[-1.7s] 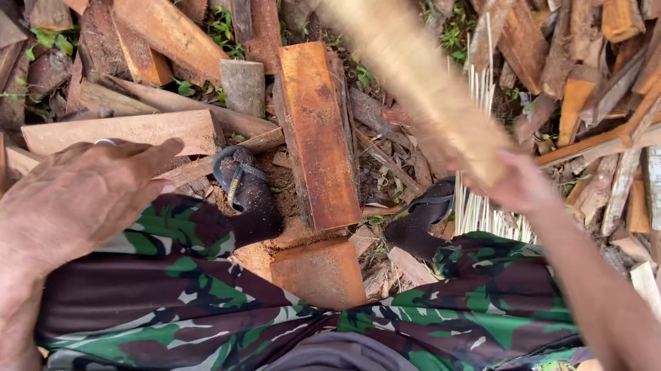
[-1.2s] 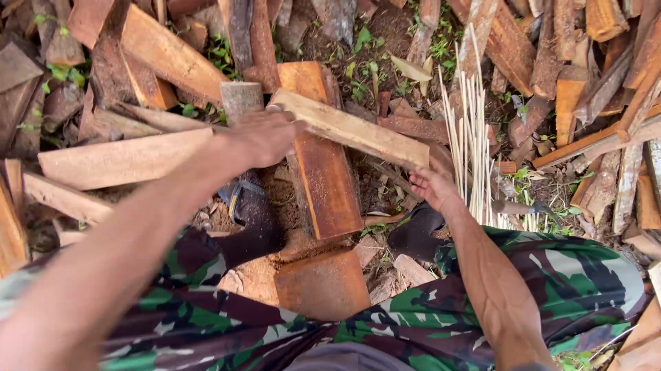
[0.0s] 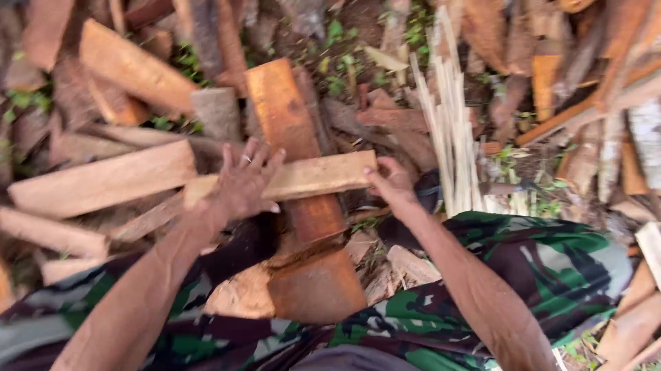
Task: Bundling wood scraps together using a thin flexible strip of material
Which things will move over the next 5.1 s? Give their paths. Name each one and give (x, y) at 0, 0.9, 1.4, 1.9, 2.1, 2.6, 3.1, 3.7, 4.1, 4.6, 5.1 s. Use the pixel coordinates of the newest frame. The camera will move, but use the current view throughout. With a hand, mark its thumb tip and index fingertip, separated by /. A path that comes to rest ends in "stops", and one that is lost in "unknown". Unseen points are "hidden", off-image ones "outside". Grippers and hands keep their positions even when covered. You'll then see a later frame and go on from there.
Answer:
pale yellow wood plank: (281, 180) (271, 180) (264, 179) (264, 168) (263, 171) (258, 172) (254, 175) (262, 172) (260, 176) (270, 188) (269, 180)
narrow grey-brown bark slat: (446, 31) (446, 31) (467, 33) (404, 58) (378, 69) (302, 134) (296, 114) (278, 149) (270, 158) (275, 172) (275, 169)
left hand: (277, 208)/(281, 152) (330, 195)/(322, 150) (323, 196)/(317, 151) (318, 177)/(316, 147) (317, 178)/(312, 163) (304, 178)/(285, 130) (306, 179)/(278, 127) (311, 182)/(285, 137) (311, 187)/(288, 142) (327, 190)/(304, 148) (327, 188)/(304, 143)
right hand: (368, 168)/(378, 158) outside outside unknown

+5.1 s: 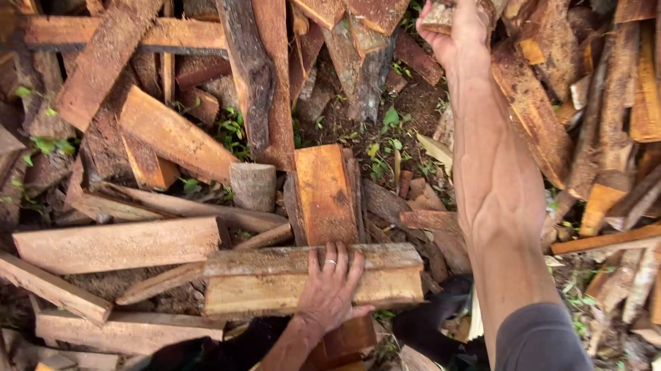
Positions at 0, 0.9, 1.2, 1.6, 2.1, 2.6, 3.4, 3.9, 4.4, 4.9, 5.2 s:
pale yellow wood plank: (313, 290) (305, 281) (304, 281) (302, 288) (301, 294) (304, 304) (303, 310) (303, 299) (299, 304) (286, 306) (281, 313)
narrow grey-brown bark slat: (312, 259) (304, 254) (302, 256) (292, 264) (297, 266) (303, 260) (312, 258) (313, 250) (307, 256) (294, 259) (291, 267)
dark red-brown plank: hidden (485, 211) (442, 216) (507, 320) (335, 285) (311, 287) (327, 287) (327, 277) (322, 281) (307, 282) (310, 289)
rough bark-covered slab: hidden hidden hidden hidden hidden hidden hidden (442, 28) (430, 234) outside (464, 370)
slim reddish wood piece with bark: hidden (380, 137) (380, 137) (380, 137) (380, 137) (380, 137) (380, 137) (419, 96) (431, 199) (440, 182) (456, 174)
short lichen-spotted wood piece: (442, 15) (410, 188) stops
left hand: (376, 309)/(356, 253) (359, 301)/(348, 251) (359, 301)/(346, 248) (362, 277)/(333, 285) (367, 273)/(343, 269) (372, 315)/(348, 253) (384, 305)/(355, 253) (381, 299)/(355, 249) (371, 302)/(349, 252) (370, 297)/(342, 249) (373, 280)/(356, 245)
right hand: outside (483, 308)/(490, 268) (465, 330)/(469, 303) outside/(603, 367) (412, 310)/(418, 280) (381, 325)/(382, 269) outside/(433, 3) (431, 79)/(485, 58) (499, 274)/(476, 265) outside outside

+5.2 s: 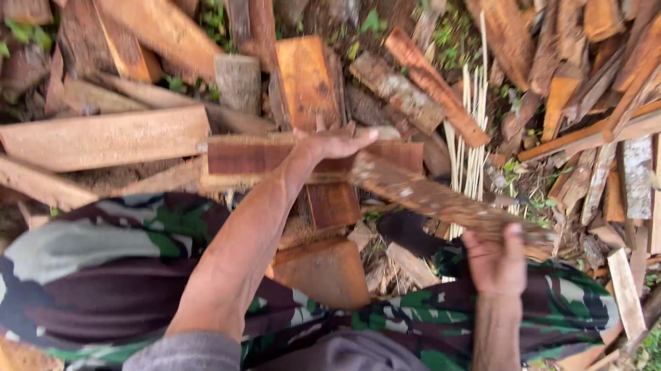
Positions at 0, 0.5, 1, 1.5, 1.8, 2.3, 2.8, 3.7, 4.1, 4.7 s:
pale yellow wood plank: (289, 180) (307, 176) (309, 176) (317, 168) (312, 167) (307, 170) (331, 173) (316, 170) stops
narrow grey-brown bark slat: (297, 137) (306, 136) (304, 134) (313, 126) (310, 124) (314, 126) (324, 132) (318, 129) (314, 129) (308, 129)
dark red-brown plank: (315, 158) (319, 152) (318, 152) (322, 148) (323, 146) (320, 148) (333, 155) (331, 153) (329, 150) (325, 150)
rough bark-covered slab: (452, 204) (385, 166) (366, 161) (339, 150) (340, 146) (332, 147) (341, 152) (335, 151) stops
slim reddish wood piece with bark: (437, 88) (437, 88) (437, 88) (437, 88) (437, 88) (437, 88) (437, 88) (436, 90) (466, 70) (424, 52)
left hand: (375, 131)/(356, 125) (368, 169)/(349, 131) (375, 168)/(356, 133) (392, 155)/(359, 125) (378, 151)/(352, 114) (372, 158)/(358, 133) (376, 169)/(357, 123) (365, 165)/(355, 132) (367, 164)/(355, 135) (362, 161)/(355, 128)
right hand: (514, 221)/(506, 213) (453, 172)/(438, 171) (444, 174)/(463, 169) (419, 150)/(435, 145) (469, 133)/(476, 117) (402, 128)/(414, 109) (440, 138)/(419, 131) (480, 129)/(478, 103) (509, 106)/(500, 89) (474, 40)/(449, 7)

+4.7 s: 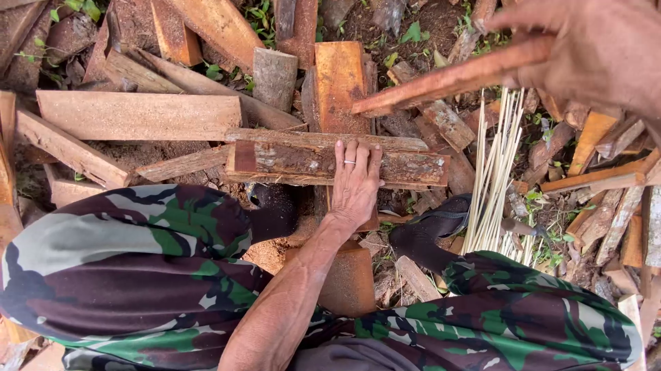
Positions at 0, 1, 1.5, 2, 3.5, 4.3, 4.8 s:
pale yellow wood plank: (325, 181) (318, 171) (321, 187) (346, 187) (345, 186) (357, 182) (356, 185)
narrow grey-brown bark slat: (326, 139) (318, 122) (333, 136) (354, 137) hidden hidden hidden
dark red-brown plank: (341, 164) (332, 155) (341, 172) (352, 172) (351, 169) (358, 169) (360, 169)
rough bark-covered slab: (351, 164) (342, 155) (349, 172) (358, 166) (356, 169) (365, 165) (366, 166)
slim reddish wood piece with bark: (460, 77) (319, 127) (328, 144) (340, 136) (336, 144) stops
thin flexible bamboo strip: hidden hidden hidden hidden (389, 133) (380, 79) (360, 81)
left hand: (378, 179)/(375, 146) (378, 173)/(371, 141) (383, 185)/(376, 136) (391, 188)/(379, 134) (396, 126)/(407, 110) (421, 146)/(414, 113) (420, 143)/(419, 99)
right hand: (517, 76)/(496, 37) (318, 121)/(317, 110) (365, 113)/(353, 102) (480, 224)/(478, 227) (485, 242)/(483, 250) (485, 136)/(469, 130) (498, 179)/(484, 174)

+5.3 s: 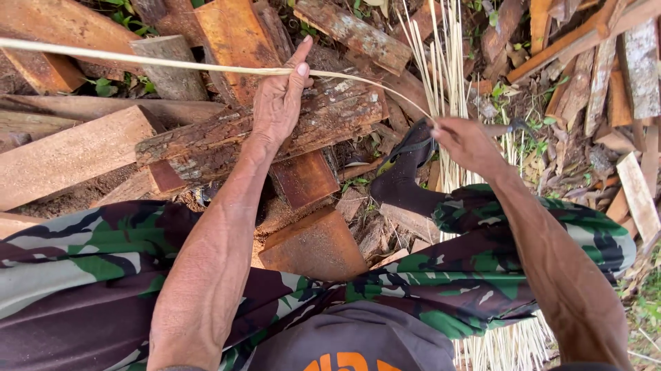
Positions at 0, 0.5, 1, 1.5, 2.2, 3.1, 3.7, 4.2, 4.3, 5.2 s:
dark red-brown plank: (268, 141) (268, 143) (267, 143) (269, 147) (269, 149) (271, 151) hidden hidden hidden (254, 126)
rough bark-covered slab: (276, 136) (275, 140) (275, 138) (274, 142) (275, 146) (278, 144) (257, 149) (315, 113) (265, 136) (264, 121)
slim reddish wood piece with bark: (251, 121) (248, 124) (248, 120) (249, 122) (249, 128) (251, 127) hidden hidden hidden (236, 103)
thin flexible bamboo strip: (258, 71) (237, 90) (295, 69) (306, 82) (317, 112) (331, 111) (320, 133) (326, 127) (342, 121) (309, 81)
left hand: (304, 69)/(313, 50) (296, 67)/(301, 56) (296, 71)/(302, 60) (309, 86)/(306, 65) (302, 91)/(308, 80) (323, 105)/(316, 77) (321, 113)/(321, 93) (313, 98)/(312, 76) (321, 92)/(317, 74) (317, 92)/(313, 77)
right hand: (437, 131)/(431, 132) (387, 128)/(388, 131) (375, 194)/(374, 203) (403, 249)/(406, 256) (324, 32)/(331, 30) (371, 140)/(372, 123) (347, 141)/(339, 144) (369, 198)/(362, 173) (377, 188)/(369, 146) (315, 73)/(310, 74)

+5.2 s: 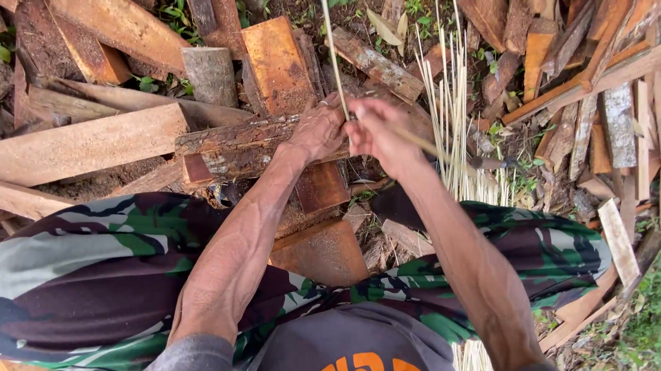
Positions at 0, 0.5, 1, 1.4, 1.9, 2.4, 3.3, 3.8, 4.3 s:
thin flexible bamboo strip: (347, 118) (354, 145) (360, 152) (351, 148) (353, 147) (350, 153) (346, 144) (373, 112) (368, 127)
left hand: (352, 129)/(348, 115) (353, 123)/(352, 116) (318, 89)/(335, 91) (324, 62)/(330, 58) (330, 65)/(335, 59) (382, 91)/(375, 102) (357, 145)/(357, 127) (359, 143)/(353, 151) (362, 143)/(362, 131)
right hand: (356, 113)/(350, 113) (422, 135)/(411, 113) (407, 162)/(371, 162) (351, 179)/(339, 195) (355, 195)/(352, 215) (364, 139)/(358, 135) (367, 141)/(376, 103) (372, 145)/(343, 133) (392, 115)/(381, 97)

